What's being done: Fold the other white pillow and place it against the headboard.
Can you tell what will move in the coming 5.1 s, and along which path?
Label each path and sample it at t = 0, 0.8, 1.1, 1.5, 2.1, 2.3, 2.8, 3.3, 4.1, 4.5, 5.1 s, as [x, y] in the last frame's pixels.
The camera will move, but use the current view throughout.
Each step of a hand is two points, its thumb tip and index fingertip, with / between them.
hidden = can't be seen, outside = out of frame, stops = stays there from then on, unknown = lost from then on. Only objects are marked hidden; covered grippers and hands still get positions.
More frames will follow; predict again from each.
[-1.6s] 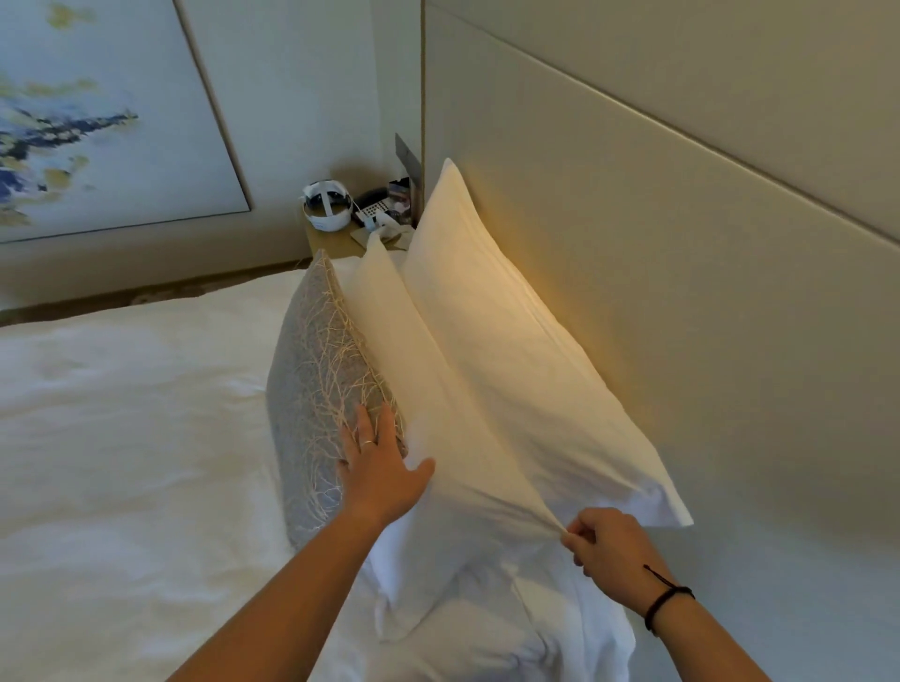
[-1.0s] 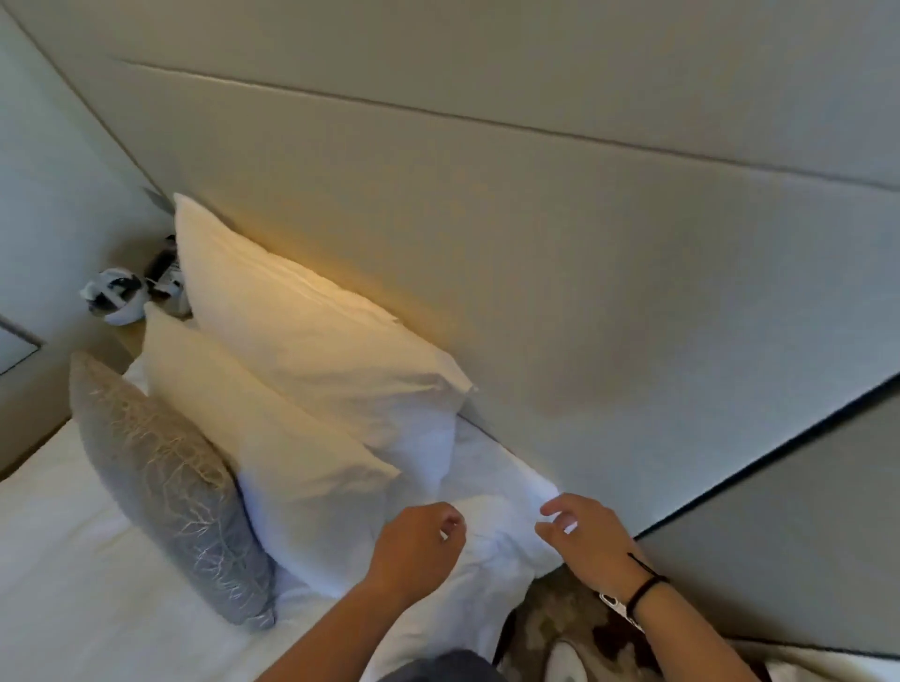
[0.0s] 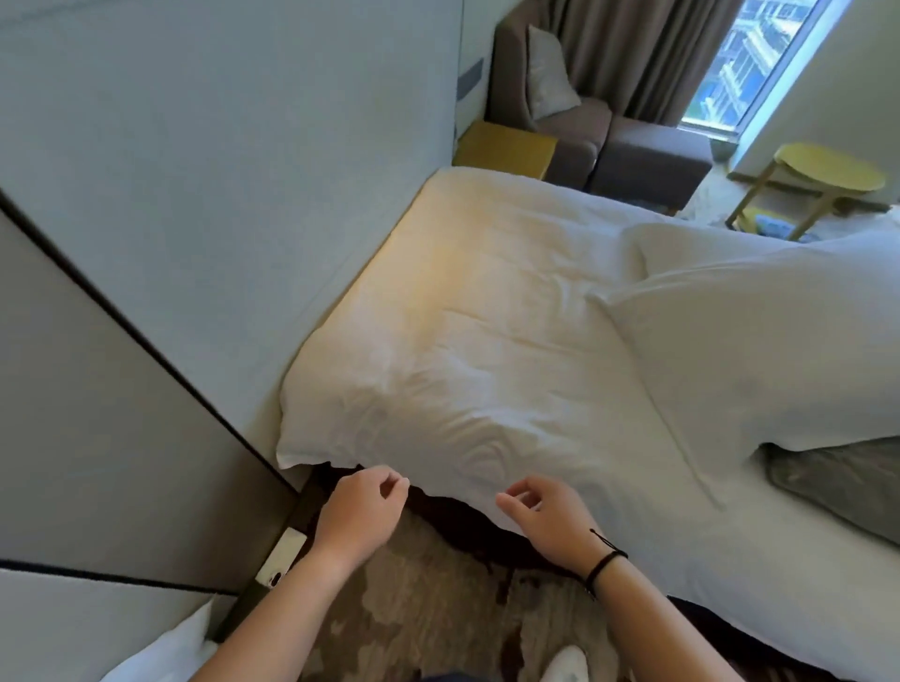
large white pillow: [780, 352] [780, 352] [780, 352] [780, 352] [796, 341] [805, 337] [862, 342] [788, 339] [753, 339] [637, 305] [552, 361]
left hand: [405, 478]/[403, 500] [759, 425]/[750, 429] [814, 394]/[804, 388] [814, 369]/[806, 357] [852, 387]/[842, 371] [865, 383]/[853, 365] [896, 351]/[874, 314] [815, 287]/[808, 292] [775, 247]/[776, 245] [703, 177]/[698, 185] [570, 279]/[550, 293]
right hand: [495, 495]/[504, 501] [822, 477]/[819, 475] outside outside [888, 379]/[866, 397] [880, 383]/[880, 386] outside outside [818, 255]/[851, 258] [713, 205]/[722, 219] [560, 257]/[558, 270]

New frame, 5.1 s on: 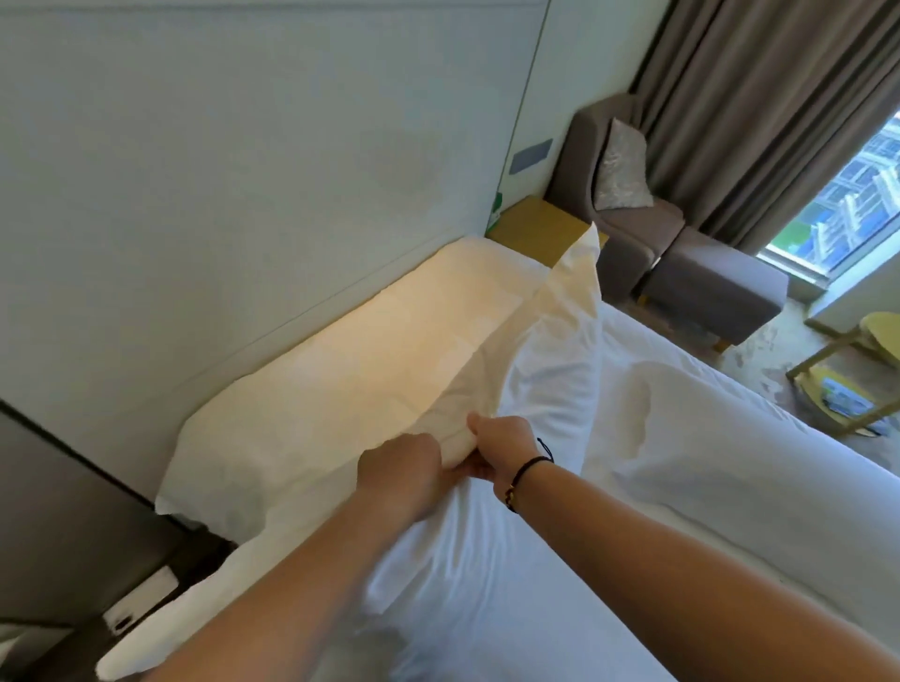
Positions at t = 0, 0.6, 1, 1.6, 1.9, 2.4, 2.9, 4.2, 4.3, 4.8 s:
large white pillow: [450, 527] [443, 522] [425, 505] [428, 469] [419, 433] [397, 266] [391, 263] [380, 283] stops
small white pillow: [766, 485] [766, 485] [766, 485] [766, 485] [766, 485] [766, 485] [766, 485] [766, 485] [766, 485] [750, 473]
left hand: [458, 462]/[426, 472] [414, 498]/[401, 520] [372, 490]/[349, 484] [360, 446]/[338, 464] [367, 376]/[343, 395] [344, 145]/[323, 156] [293, 242]/[288, 246] [536, 452]/[539, 427] [546, 450]/[547, 424] [546, 457]/[550, 432]
right hand: [467, 422]/[464, 435] [460, 464]/[451, 431] [443, 427]/[454, 427] [453, 411]/[455, 410] [467, 354]/[464, 355] [440, 122]/[439, 131] [359, 250]/[399, 248] [605, 474]/[638, 470] [617, 467]/[652, 458] [660, 478]/[662, 470]

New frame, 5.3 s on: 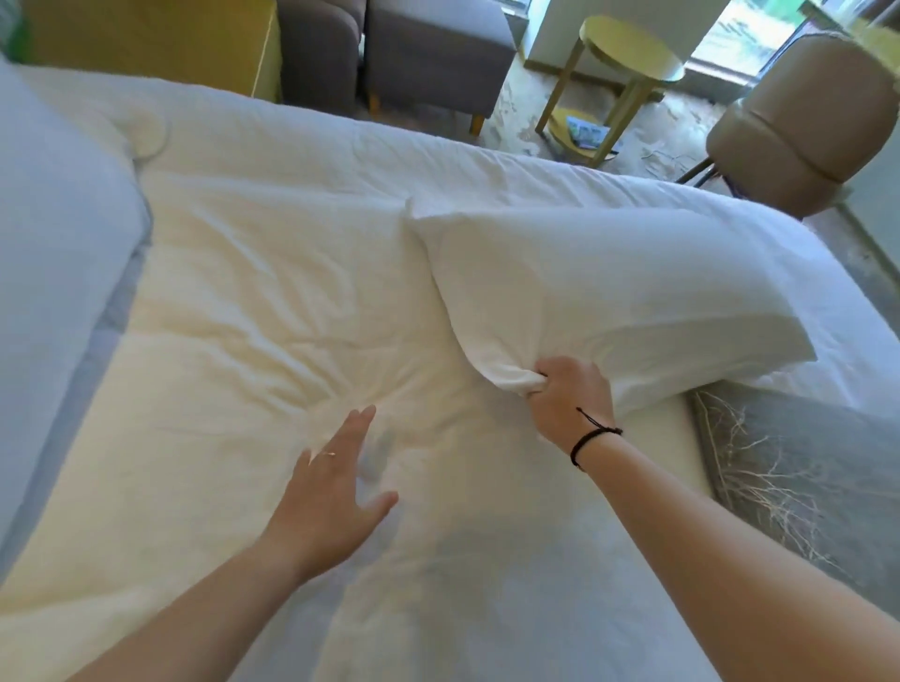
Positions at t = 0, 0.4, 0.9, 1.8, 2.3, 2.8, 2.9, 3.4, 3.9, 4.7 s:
small white pillow: [612, 302] [491, 491] [431, 501] [444, 422] [351, 459] [285, 539] [284, 535] [246, 545] [257, 458] [173, 340]
left hand: [400, 490]/[375, 402] [265, 681]/[268, 577] outside [253, 606]/[300, 575] [241, 209]/[107, 109] outside outside outside unknown
right hand: [547, 394]/[549, 399] outside outside/[569, 671] [561, 498]/[549, 495] [446, 389]/[466, 379] [270, 566]/[121, 572] [289, 556]/[103, 576] [88, 604]/[106, 581] [23, 276]/[68, 290] outside

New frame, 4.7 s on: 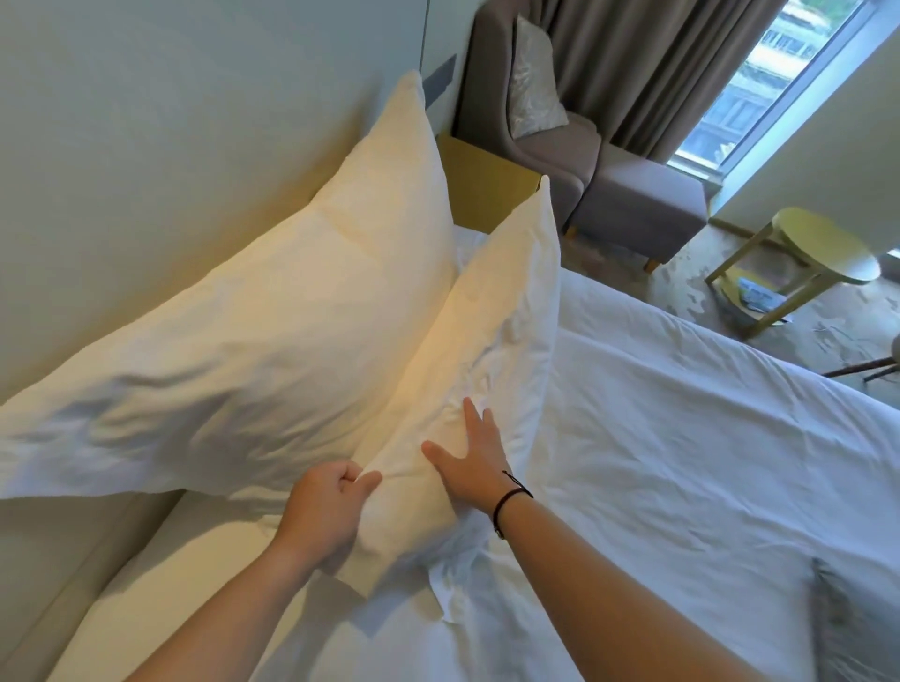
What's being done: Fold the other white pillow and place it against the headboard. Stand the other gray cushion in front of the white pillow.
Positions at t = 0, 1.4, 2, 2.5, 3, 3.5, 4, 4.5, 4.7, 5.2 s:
small white pillow: [464, 394] [453, 405] [453, 405] [453, 405] [453, 405] [453, 405] [453, 405] [450, 373] [453, 386] [457, 390]
gray branch-patterned cushion: [855, 630] [855, 630] outside outside outside outside [715, 455] [562, 392] stops
left hand: [374, 474]/[362, 499] outside outside outside outside [844, 677]/outside [734, 458]/[708, 494] [455, 475]/[439, 436] [420, 525]/[400, 450] [359, 520]/[353, 500]
right hand: [423, 444]/[465, 400] outside outside outside outside [885, 639]/outside [782, 386]/[749, 391] [506, 422]/[502, 402] [509, 426]/[511, 403] [472, 441]/[470, 405]

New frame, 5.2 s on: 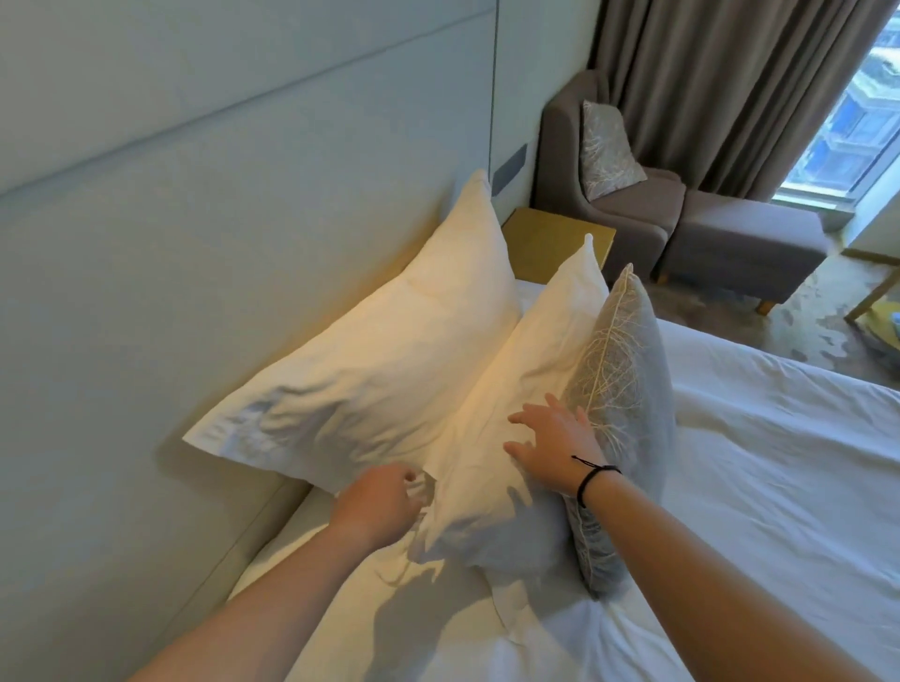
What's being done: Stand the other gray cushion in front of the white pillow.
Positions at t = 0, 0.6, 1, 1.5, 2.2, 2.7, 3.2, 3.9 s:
large white pillow: [387, 359] [386, 364] [393, 377] [405, 375] [372, 383] [371, 363] [401, 366] [413, 344]
small white pillow: [513, 415] [488, 398] stops
left hand: [418, 495]/[417, 483] [295, 375]/[285, 365] [321, 353]/[307, 361] [318, 376]/[310, 380] [287, 352]/[266, 377] [241, 365]/[247, 361] [387, 269]/[383, 270] [392, 272]/[396, 266]
right hand: [505, 441]/[508, 416] [436, 366]/[424, 349] [397, 312]/[369, 289] [393, 302]/[393, 305] [364, 320]/[354, 281] [353, 357]/[373, 321] [424, 307]/[452, 292] [420, 316]/[449, 300]

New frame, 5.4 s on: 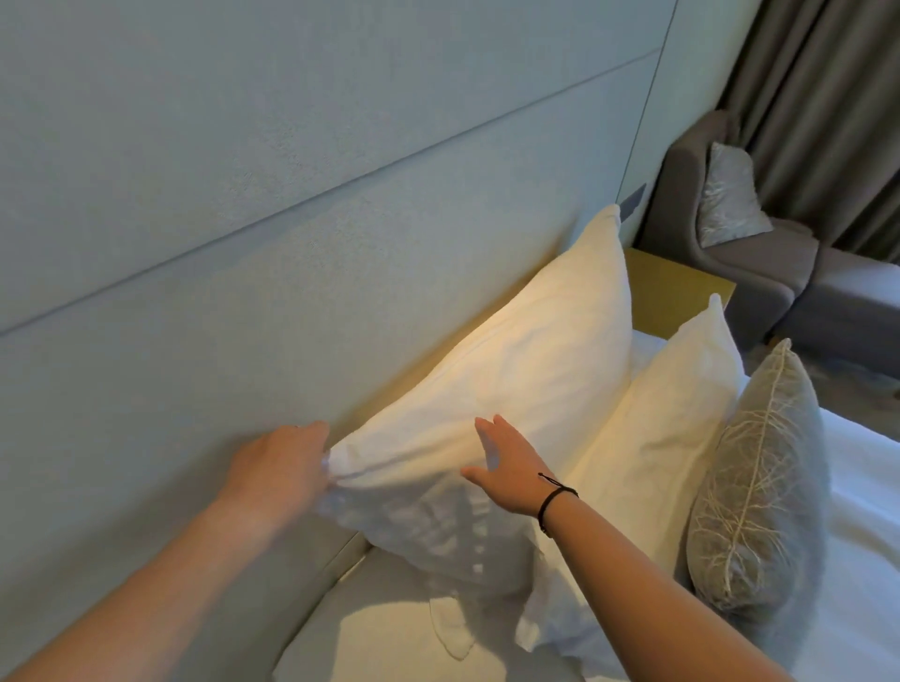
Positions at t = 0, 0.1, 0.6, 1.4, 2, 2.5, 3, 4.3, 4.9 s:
large white pillow: [492, 408] [492, 404] [525, 375] [569, 323] [554, 338] [492, 413] stops
small white pillow: [647, 464] [647, 464] [647, 464] [647, 464] [647, 464] [634, 491] [632, 496] [593, 502] [581, 503]
left hand: [333, 464]/[321, 448] [382, 450]/[361, 416] [530, 300]/[532, 290] [544, 282]/[550, 257] [534, 283]/[540, 284] [628, 421]/[621, 404] [602, 537]/[574, 546] [502, 561]/[488, 572] [667, 403]/[658, 415]
right hand: [460, 464]/[478, 414] [482, 447]/[503, 405] [581, 349]/[596, 331] [588, 224]/[604, 214] [619, 308]/[627, 297] [635, 432]/[633, 437] [663, 421]/[665, 429] [577, 520]/[574, 495] [722, 510]/[786, 464]

